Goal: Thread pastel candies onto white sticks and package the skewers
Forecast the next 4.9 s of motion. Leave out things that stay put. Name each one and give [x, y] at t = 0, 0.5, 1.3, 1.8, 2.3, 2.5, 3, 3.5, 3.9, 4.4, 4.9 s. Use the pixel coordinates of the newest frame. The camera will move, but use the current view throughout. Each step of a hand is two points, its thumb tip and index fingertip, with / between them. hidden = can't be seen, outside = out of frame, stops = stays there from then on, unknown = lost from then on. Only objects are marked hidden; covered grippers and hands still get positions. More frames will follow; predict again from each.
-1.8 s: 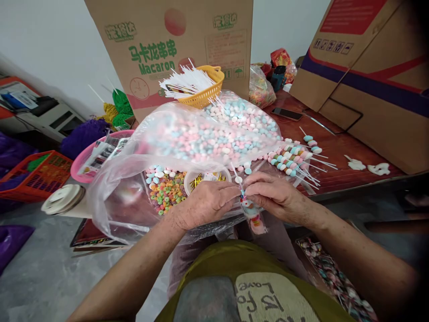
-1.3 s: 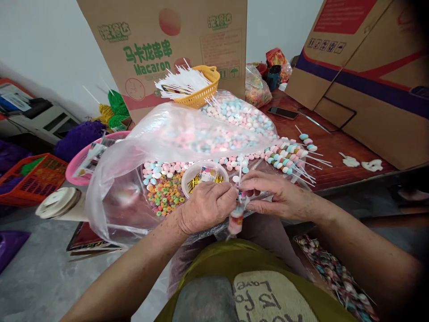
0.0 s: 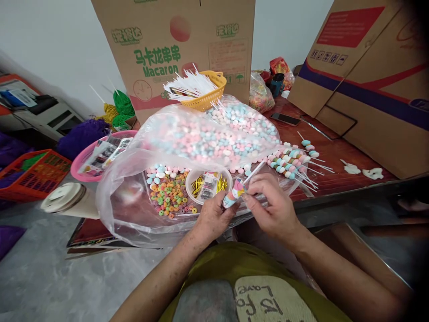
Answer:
candy skewer in clear printed wrapper: [232, 196] [236, 195] [217, 201] [238, 193] [232, 194] [231, 195] [218, 203] [216, 220] [217, 216] [218, 218] [217, 221]
left hand: [237, 204]/[235, 201] [238, 206]/[234, 205] [223, 216]/[226, 207] [244, 206]/[242, 202] [238, 209]/[238, 200] [234, 214]/[237, 205] [211, 210]/[214, 193] [214, 204]/[222, 202] [216, 204]/[223, 203] [216, 208]/[223, 209] [223, 207]/[229, 204]
right hand: [250, 192]/[251, 195] [251, 184]/[255, 190] [342, 166]/[338, 172] [340, 163]/[352, 170] [332, 150]/[339, 159] [274, 172]/[279, 184] [224, 194]/[222, 202] [227, 198]/[226, 205] [229, 185]/[223, 163] [227, 210]/[219, 177] [227, 209]/[218, 182]

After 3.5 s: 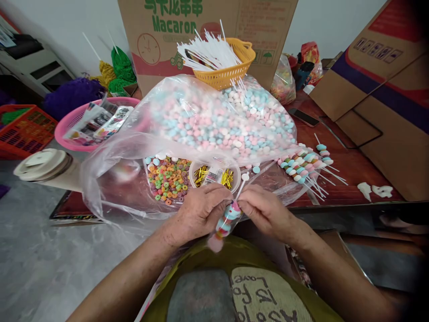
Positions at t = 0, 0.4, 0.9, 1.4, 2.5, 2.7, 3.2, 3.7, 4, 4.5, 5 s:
candy skewer in clear printed wrapper: [227, 222] [230, 219] [227, 219] [226, 223] [229, 224] [219, 237] [235, 223] [204, 228] [197, 259] [182, 225] [182, 222]
left hand: [226, 203]/[236, 203] [229, 204]/[237, 203] [225, 206]/[232, 207] [235, 208]/[239, 204] [240, 212]/[241, 217] [244, 221]/[241, 226] [227, 222]/[228, 219] [213, 221]/[219, 226] [219, 242]/[217, 250] [191, 202]/[192, 205] [188, 197]/[191, 198]
right hand: [244, 199]/[240, 206] [253, 187]/[247, 157] [241, 212]/[235, 172] [239, 210]/[236, 179] [267, 184]/[261, 177] [254, 211]/[234, 206] [243, 229]/[247, 235] [242, 228]/[230, 223] [226, 239]/[221, 233] [222, 186]/[224, 187] unknown

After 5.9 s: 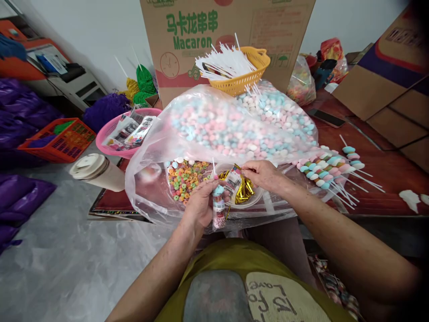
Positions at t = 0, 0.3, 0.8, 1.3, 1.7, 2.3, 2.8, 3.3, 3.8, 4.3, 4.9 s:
candy skewer in clear printed wrapper: [219, 205] [195, 205] [222, 222] [239, 220] [237, 214] [240, 220] [239, 222] [239, 236] [236, 233] [257, 222] [262, 200]
gold twist tie: [239, 167] [228, 213] [234, 202] [244, 192] [267, 180] [241, 201] [235, 201] [246, 205] [250, 197] [255, 190] hidden
left hand: [220, 181]/[221, 181] [199, 184]/[199, 184] [228, 201]/[227, 199] [248, 201]/[244, 195] [246, 193]/[243, 190] unknown
right hand: [242, 170]/[243, 176] [238, 201]/[224, 193] [245, 214]/[231, 195] [254, 210]/[244, 181] [265, 195]/[264, 202] [247, 202]/[248, 207] [245, 202]/[243, 201] [247, 211]/[249, 221] [264, 199]/[262, 208] [266, 193]/[263, 205] [292, 201]/[280, 188]

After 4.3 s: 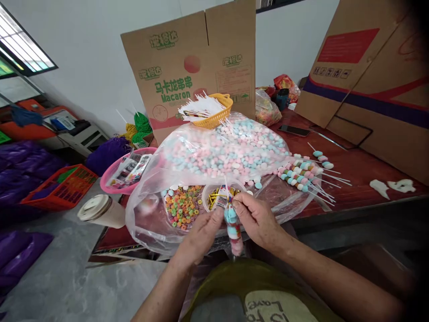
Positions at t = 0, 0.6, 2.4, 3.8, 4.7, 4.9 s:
candy skewer in clear printed wrapper: [233, 228] [239, 210] hidden hidden hidden hidden
clear printed candy wrapper: hidden hidden hidden [231, 185] [266, 211] [272, 209]
left hand: [219, 204]/[232, 217] [250, 221]/[252, 221] [260, 206]/[258, 202] [216, 193]/[217, 194] [265, 216]/[256, 222] [271, 223]/[268, 217]
right hand: [236, 203]/[237, 213] [259, 207]/[249, 197] unknown

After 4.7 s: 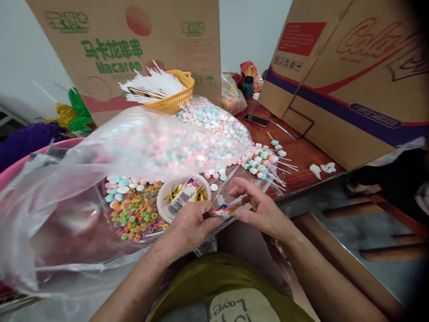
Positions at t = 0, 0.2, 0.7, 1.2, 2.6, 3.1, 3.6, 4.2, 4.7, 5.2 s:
pastel candy skewer: hidden hidden hidden [255, 179] [232, 202] [223, 217] [213, 221] [211, 224] [200, 240] [190, 238]
clear printed candy wrapper: [225, 209] [232, 205] [229, 195] [205, 198] [205, 210] [216, 217] [206, 225] [209, 225] [202, 239] [190, 238]
left hand: [223, 215]/[215, 223] [231, 221]/[228, 214] [221, 206]/[224, 210] [192, 210]/[201, 203] [197, 210]/[205, 210] [224, 225]/[213, 214] [195, 254]/[192, 244] [209, 256]/[208, 238] [209, 251]/[218, 233] [195, 237]/[201, 243]
right hand: [230, 210]/[229, 188] [239, 206]/[246, 215] [263, 172]/[263, 181] [282, 185]/[275, 183] [275, 197]/[262, 199] [249, 220]/[243, 223] [251, 210]/[247, 217] [234, 218]/[230, 220] [226, 215]/[228, 221] [197, 231]/[201, 231]

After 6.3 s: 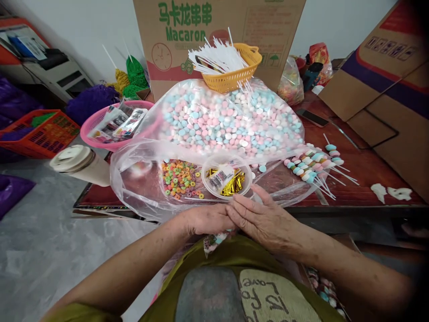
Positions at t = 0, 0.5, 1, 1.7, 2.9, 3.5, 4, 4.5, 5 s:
pastel candy skewer: [219, 239] [229, 218] [200, 207] [213, 203] hidden [208, 186] [200, 193] [241, 181] hidden
clear printed candy wrapper: [217, 241] [229, 218] [200, 210] [212, 205] hidden [208, 189] [200, 192] [239, 179] hidden
left hand: [243, 223]/[236, 232] [222, 219]/[223, 220] [207, 191]/[205, 194] [220, 181]/[219, 185] [203, 170]/[202, 167] [170, 168]/[197, 202] [197, 192]/[211, 208] [247, 205]/[239, 211] [226, 165]/[224, 166]
right hand: [246, 221]/[232, 214] [233, 211]/[239, 224] [237, 172]/[235, 177] [221, 187]/[210, 171] [225, 180]/[222, 188] [211, 184]/[215, 197] [208, 195]/[211, 206] [255, 195]/[247, 186] unknown

